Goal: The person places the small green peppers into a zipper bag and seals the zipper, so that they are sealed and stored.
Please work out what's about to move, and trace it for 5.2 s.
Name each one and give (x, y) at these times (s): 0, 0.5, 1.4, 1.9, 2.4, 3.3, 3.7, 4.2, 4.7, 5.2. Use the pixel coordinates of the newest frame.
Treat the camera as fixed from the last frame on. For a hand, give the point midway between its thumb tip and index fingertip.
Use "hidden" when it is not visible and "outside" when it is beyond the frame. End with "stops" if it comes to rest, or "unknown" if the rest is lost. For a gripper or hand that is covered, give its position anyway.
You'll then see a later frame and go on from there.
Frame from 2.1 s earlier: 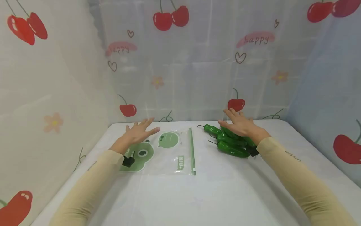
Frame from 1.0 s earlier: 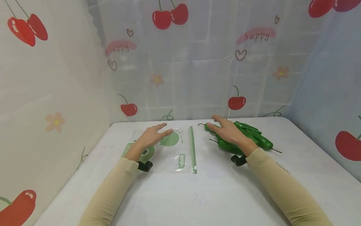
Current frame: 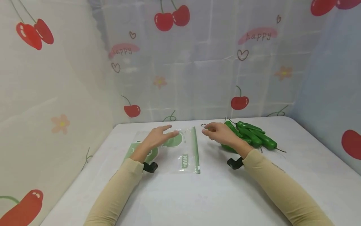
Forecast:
left hand: (177, 129) (180, 132) (191, 142) (193, 144) (194, 144) (192, 144) (190, 144) (189, 144) (187, 142) (186, 141)
right hand: (204, 130) (200, 140) (199, 144) (199, 145) (198, 144) (195, 146) (197, 149) (197, 150) (195, 147) (195, 148)

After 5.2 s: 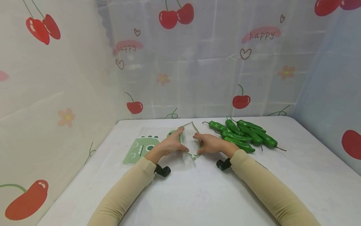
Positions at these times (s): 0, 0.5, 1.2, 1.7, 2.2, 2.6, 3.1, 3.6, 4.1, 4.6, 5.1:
right hand: (196, 145) (196, 145) (197, 145) (197, 144) (197, 144) (197, 145) (196, 145) (194, 142) (196, 135) (205, 131) (215, 133)

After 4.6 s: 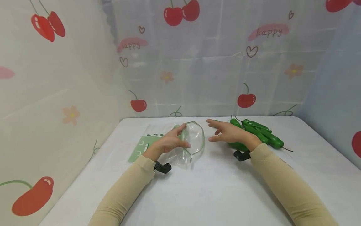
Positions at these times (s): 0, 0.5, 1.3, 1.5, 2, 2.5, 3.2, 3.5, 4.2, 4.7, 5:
green pepper: (240, 146) (240, 146) (240, 146) (240, 144) (240, 145) (240, 147) (240, 148) (237, 144) (234, 136) (228, 132) (224, 131)
right hand: (209, 131) (219, 133) (234, 139) (235, 141) (237, 143) (239, 147) (240, 148) (239, 144) (235, 137) (230, 133) (226, 131)

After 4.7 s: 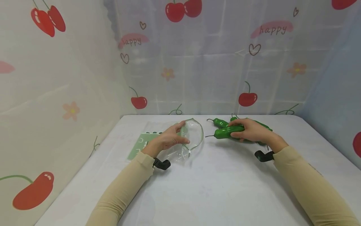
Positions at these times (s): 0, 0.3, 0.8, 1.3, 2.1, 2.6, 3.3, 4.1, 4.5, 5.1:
green pepper: (229, 131) (225, 130) (214, 129) (206, 130) (198, 132) (194, 133) (190, 133) stops
right hand: (231, 131) (227, 130) (216, 129) (209, 129) (206, 127) (204, 128) (197, 130) (193, 133) (195, 133) (205, 134)

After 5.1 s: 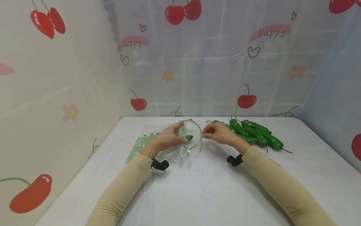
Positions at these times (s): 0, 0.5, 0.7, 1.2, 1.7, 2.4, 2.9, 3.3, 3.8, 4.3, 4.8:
right hand: (204, 136) (215, 136) (222, 137) (236, 137) (257, 136) (271, 138) (272, 139) (272, 141) (273, 143) (273, 141) (273, 138)

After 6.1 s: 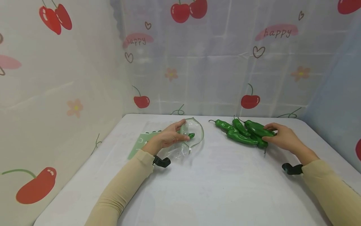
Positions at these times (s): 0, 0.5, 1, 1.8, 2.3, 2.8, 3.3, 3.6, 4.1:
green pepper: (261, 131) (256, 129) (246, 128) (230, 129) (221, 129) (216, 129) (211, 131) (209, 132) (204, 134)
right hand: (265, 133) (259, 132) (249, 130) (234, 131) (228, 130) (223, 130) (219, 131) (217, 131) (213, 132)

